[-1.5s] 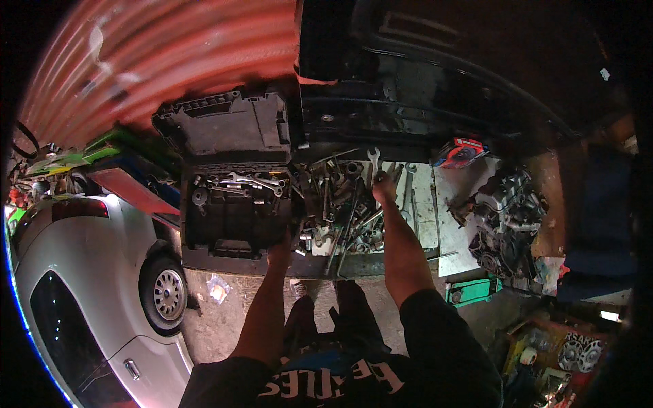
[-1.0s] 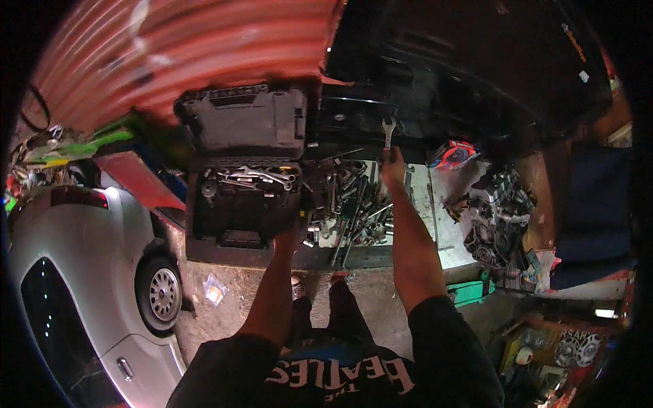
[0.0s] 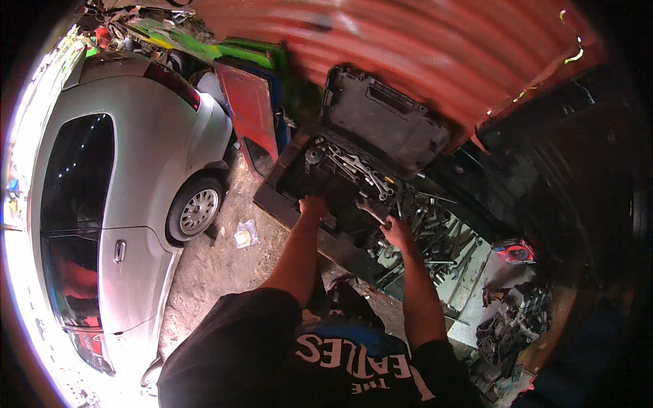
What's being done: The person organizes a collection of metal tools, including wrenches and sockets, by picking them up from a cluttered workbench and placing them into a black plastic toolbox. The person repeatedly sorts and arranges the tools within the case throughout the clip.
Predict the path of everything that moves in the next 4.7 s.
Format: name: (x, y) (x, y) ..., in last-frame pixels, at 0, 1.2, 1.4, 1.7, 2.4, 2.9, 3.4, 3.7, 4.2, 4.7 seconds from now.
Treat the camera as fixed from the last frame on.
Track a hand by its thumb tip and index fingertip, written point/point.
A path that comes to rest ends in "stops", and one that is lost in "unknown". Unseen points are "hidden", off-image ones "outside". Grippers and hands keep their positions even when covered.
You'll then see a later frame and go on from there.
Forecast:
large silver open-end wrench: (377, 216) (347, 160) stops
left hand: (328, 210)/(322, 203) (331, 217)/(309, 189) (331, 217)/(307, 189) (333, 216)/(308, 189) (322, 206)/(308, 183) (378, 222)/(379, 207) (379, 231)/(382, 203) (372, 233)/(381, 205) (373, 240)/(382, 205) (374, 241)/(382, 206)
right hand: (381, 227)/(388, 221) (356, 174)/(360, 168) (354, 169)/(357, 162) (358, 174)/(361, 166) (371, 246)/(374, 230) (377, 242)/(382, 234) (423, 265)/(433, 254) (418, 259)/(436, 246) (411, 255)/(430, 242) (417, 248)/(425, 237)

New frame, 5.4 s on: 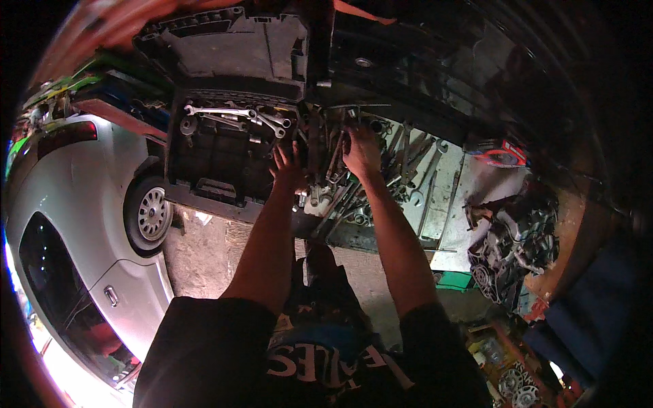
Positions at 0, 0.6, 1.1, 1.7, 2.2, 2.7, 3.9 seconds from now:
long steel socket extension bar: (335, 155) (335, 155) (335, 155) (320, 144) (344, 131) (370, 143) (334, 145)
right hand: (347, 146)/(348, 128) (331, 139)/(331, 123) (331, 123)/(337, 112) (322, 115)/(338, 111) (368, 103)/(359, 100) (397, 147)/(402, 143) (358, 170)/(361, 173)

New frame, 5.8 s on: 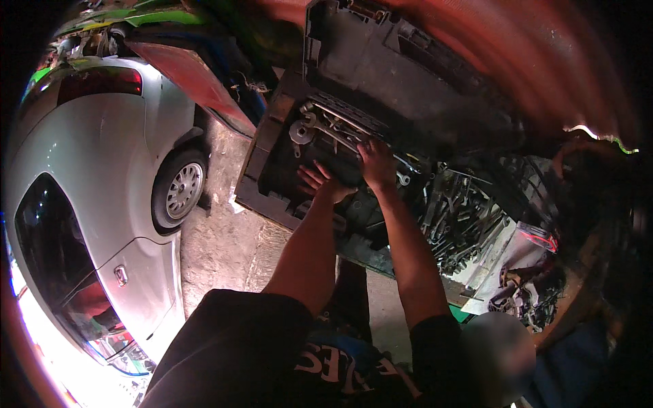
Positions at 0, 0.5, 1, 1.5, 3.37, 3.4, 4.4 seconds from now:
left hand: (359, 191)/(312, 160) (354, 183)/(308, 155) (353, 177)/(311, 150) (426, 187)/(419, 160) (409, 180)/(416, 162) (409, 180)/(416, 162) (409, 178)/(421, 160)
right hand: (359, 155)/(362, 143) (366, 163)/(370, 154) (415, 230)/(419, 224) (439, 252)/(443, 247) (420, 239)/(431, 236) (420, 239)/(431, 236) (447, 229)/(457, 228)

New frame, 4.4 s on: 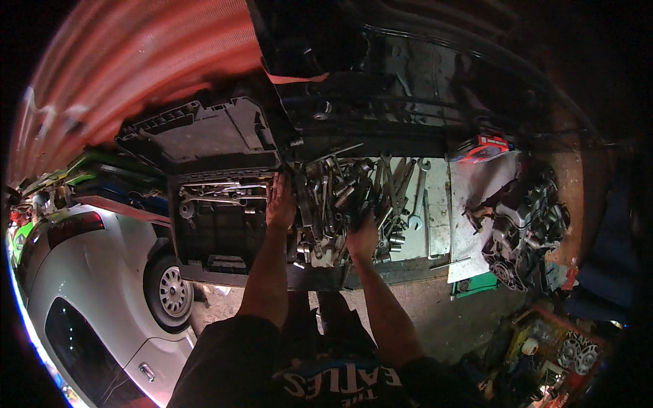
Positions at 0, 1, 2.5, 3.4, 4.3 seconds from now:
slim metal wrench: hidden (367, 200) (371, 199) (225, 190) (232, 190)
left hand: (290, 197)/(288, 176) (292, 196)/(290, 174) (293, 199)/(288, 179) (204, 221)/(182, 208) (214, 226)/(185, 207)
right hand: (352, 219)/(367, 210) (356, 212)/(367, 204) (372, 209)/(364, 214) (236, 195)/(234, 182) (232, 188)/(235, 179)

